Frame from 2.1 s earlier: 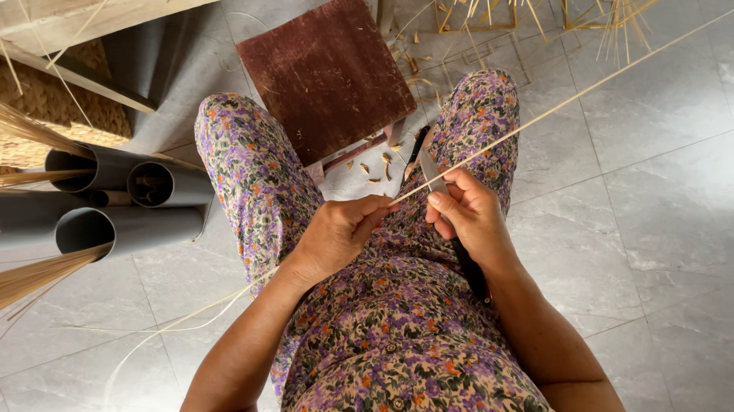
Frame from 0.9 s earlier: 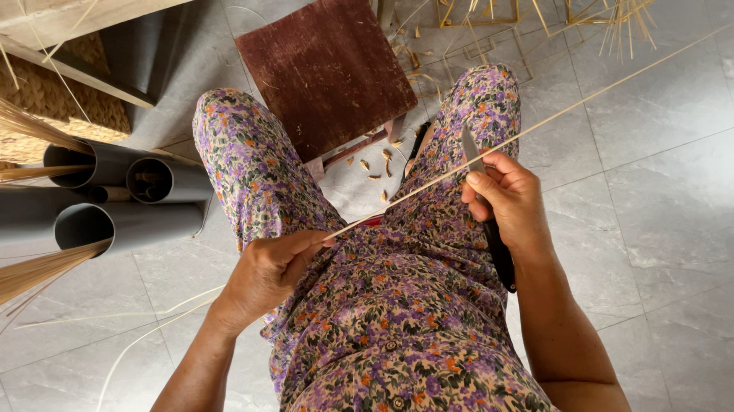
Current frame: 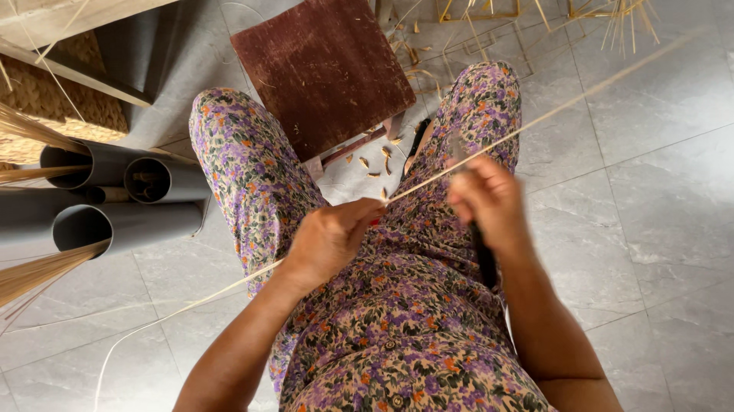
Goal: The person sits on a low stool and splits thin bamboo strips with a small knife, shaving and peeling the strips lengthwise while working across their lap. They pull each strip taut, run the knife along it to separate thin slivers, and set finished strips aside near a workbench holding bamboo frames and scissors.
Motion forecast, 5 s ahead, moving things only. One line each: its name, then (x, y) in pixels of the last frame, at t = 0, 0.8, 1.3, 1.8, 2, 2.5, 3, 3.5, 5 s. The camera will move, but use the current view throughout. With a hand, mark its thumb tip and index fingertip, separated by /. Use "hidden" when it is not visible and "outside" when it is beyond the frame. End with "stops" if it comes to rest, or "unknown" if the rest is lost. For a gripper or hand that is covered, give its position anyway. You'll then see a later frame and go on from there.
black-handled knife: (474, 213) (556, 190) (457, 214) (485, 207) (524, 216) (501, 216) (473, 247) (472, 181) outside
thin bamboo strip: (381, 205) (333, 211) (361, 204) (377, 197) (360, 214) (268, 311) (180, 360) (150, 358) outside
thin bamboo strip: (381, 205) (333, 210) (365, 207) (382, 209) (387, 232) (423, 216) (475, 191) stops
left hand: (371, 215)/(381, 208) (328, 216)/(337, 218) (354, 209)/(365, 212) (377, 199)/(380, 196) (415, 188)/(418, 182) (420, 219)/(430, 200) (322, 226)/(330, 215) (308, 235)/(314, 229) (6, 202)/(24, 190)
right hand: (459, 172)/(453, 167) (570, 141)/(570, 128) (437, 171)/(426, 160) (468, 167)/(465, 168) (517, 178)/(514, 182) (504, 161)/(485, 152) (448, 187)/(423, 120) (444, 153)/(445, 98) outside

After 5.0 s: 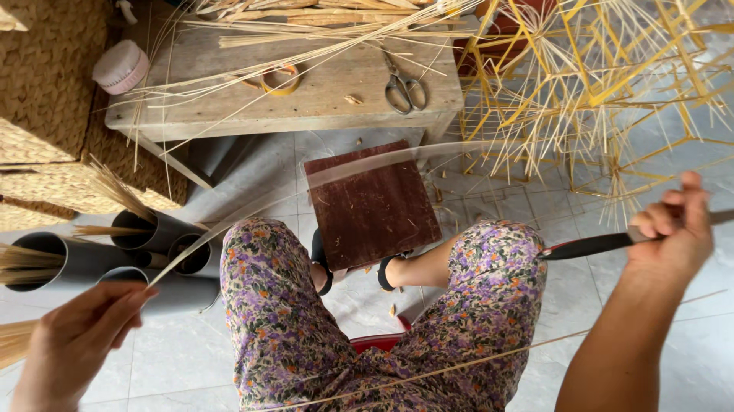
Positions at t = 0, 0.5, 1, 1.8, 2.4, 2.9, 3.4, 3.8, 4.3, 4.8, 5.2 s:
black-handled knife: (645, 236) (491, 224) (487, 228) (487, 230) (488, 229) (487, 224) (483, 215) (480, 218) (476, 238) (539, 348) (466, 404)
thin bamboo strip: (310, 183) (144, 137) (168, 92) (170, 82) (193, 46) (183, 22) (201, 121) (212, 182) (209, 193) stops
thin bamboo strip: (424, 375) (424, 375) (424, 375) (424, 375) (424, 375) (424, 375) (424, 375) (424, 375) (424, 375) (367, 354) (426, 380)
left hand: (135, 306)/(146, 296) (104, 217)/(116, 215) (109, 183)/(115, 180) (125, 168)/(133, 169) (192, 106)/(196, 105) (282, 12)/(281, 19) unknown
right hand: (713, 189)/(698, 180) (498, 175)/(487, 167) (489, 182)/(479, 176) (488, 186)/(477, 181) (488, 186)/(478, 181) (485, 181)/(474, 177) (481, 175)/(468, 171) (477, 177)/(464, 173) (479, 188)/(466, 185) (569, 299)/(544, 289) (453, 367)/(437, 365)

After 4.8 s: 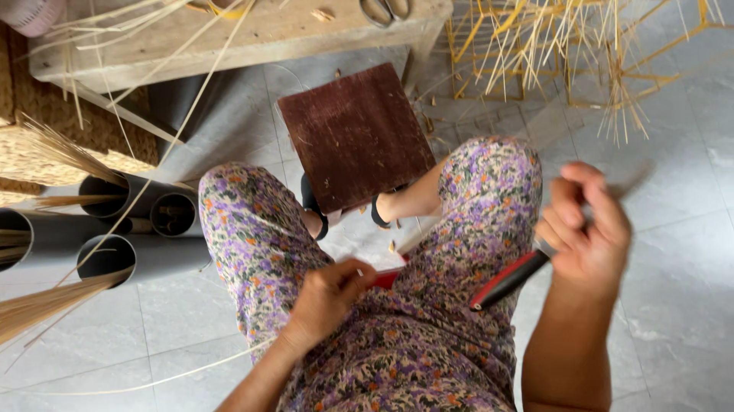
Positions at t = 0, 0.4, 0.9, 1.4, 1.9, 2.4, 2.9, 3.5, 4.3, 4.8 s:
black-handled knife: (556, 243) (479, 307) (674, 278) (510, 284) (533, 279) (556, 258) (562, 231) (554, 234) (522, 254) (555, 260)
thin bamboo strip: (373, 275) (434, 287) (393, 260) (393, 270) (350, 273) (365, 251) (373, 232) (349, 231) (355, 210) (432, 232)
left hand: (372, 282)/(376, 278) (423, 304)/(433, 295) (267, 320)/(272, 309) (364, 305)/(366, 298) (306, 312)/(304, 302) (220, 320)/(217, 313) (114, 383)/(128, 348) (46, 348)/(49, 339) (102, 334)/(121, 278) unknown
right hand: (590, 186)/(563, 178) (464, 274)/(447, 275) outside/(705, 235) (520, 236)/(500, 240) (552, 224)/(527, 218) (576, 198)/(555, 205) (593, 164)/(574, 181) (568, 164)/(554, 180) (528, 187)/(520, 194) (594, 199)/(567, 200)

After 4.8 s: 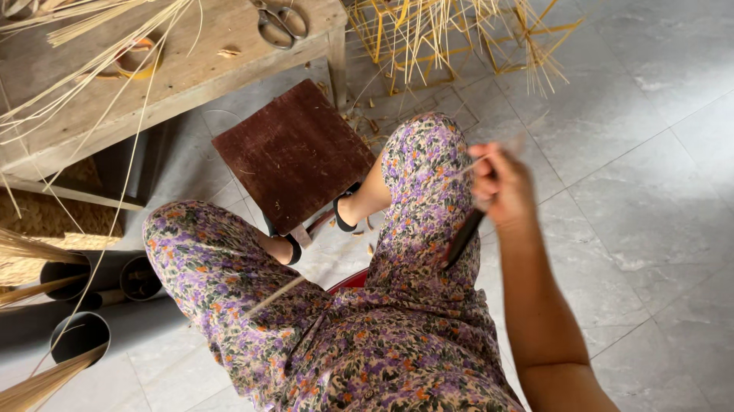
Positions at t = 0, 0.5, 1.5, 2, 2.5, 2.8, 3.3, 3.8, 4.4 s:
black-handled knife: (483, 206) (427, 236) (377, 264) (368, 283) (371, 265) (362, 288) stops
thin bamboo strip: (384, 217) (382, 211) (331, 259) (263, 340) (213, 409) (217, 401) (231, 381) (233, 379) (223, 388)
right hand: (496, 143)/(476, 152) (414, 191)/(400, 198) (341, 253)/(332, 260) (354, 292)/(338, 281) (387, 268)/(349, 231) (377, 278)/(338, 237) (377, 285)/(340, 243) (378, 285)/(341, 249) (378, 277)/(342, 243)

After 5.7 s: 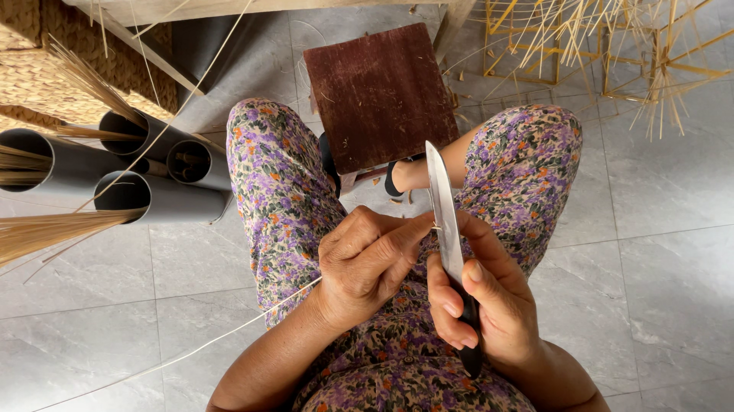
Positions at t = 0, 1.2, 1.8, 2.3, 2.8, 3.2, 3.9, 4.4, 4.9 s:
black-handled knife: (453, 262) (456, 251) (454, 241) (445, 243) (440, 242) (433, 241) (437, 238) (427, 238) (429, 237)
thin bamboo strip: (305, 288) (311, 287) (311, 290) (301, 287) (282, 300) (277, 303) (281, 300) (284, 297) (300, 288)
left hand: (417, 239)/(430, 215) (424, 233)/(436, 212) (424, 221)/(428, 209) (420, 224)/(426, 210) (416, 225)/(417, 211) (407, 226)/(414, 213) (401, 229)/(407, 220) (402, 222)/(410, 214) (403, 224)/(406, 214)
right hand: (479, 264)/(446, 214) (483, 251)/(450, 212) (477, 237)/(443, 204) (472, 236)/(441, 205) (461, 228)/(430, 201) (455, 225)/(425, 208) (454, 229)/(420, 208) (447, 225)/(417, 207) (446, 224)/(415, 201)

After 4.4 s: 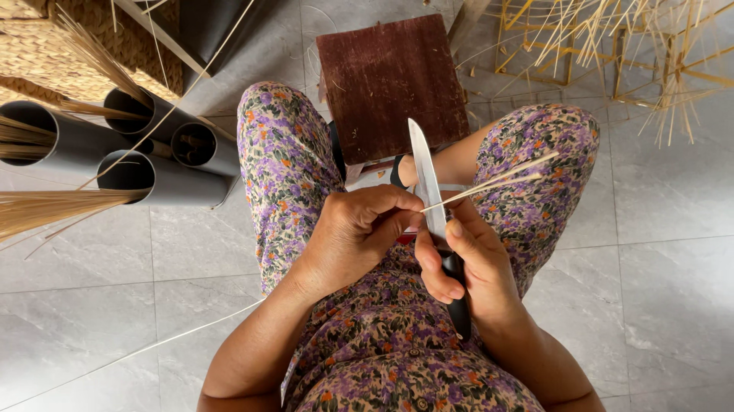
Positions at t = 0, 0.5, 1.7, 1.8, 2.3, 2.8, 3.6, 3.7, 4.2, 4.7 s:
black-handled knife: (439, 231) (441, 230) (453, 218) (435, 223) (438, 224) (440, 224) (433, 225) (440, 224) (435, 223) (430, 224)
thin bamboo strip: (292, 284) (309, 275) (415, 206) (419, 203) (421, 202) (417, 205) (414, 204) stops
left hand: (415, 214)/(423, 207) (415, 216)/(419, 207) (408, 212)/(415, 203) (411, 209)/(417, 197) (413, 210)/(418, 198) (408, 215)/(412, 201) stops
right hand: (461, 219)/(430, 200) (460, 218)/(428, 194) (467, 209)/(439, 190) (459, 209)/(430, 192) (457, 210)/(429, 189) (461, 209)/(432, 191) (454, 209)/(427, 193) (458, 211)/(431, 192) (451, 209)/(426, 198) (451, 207)/(426, 197)

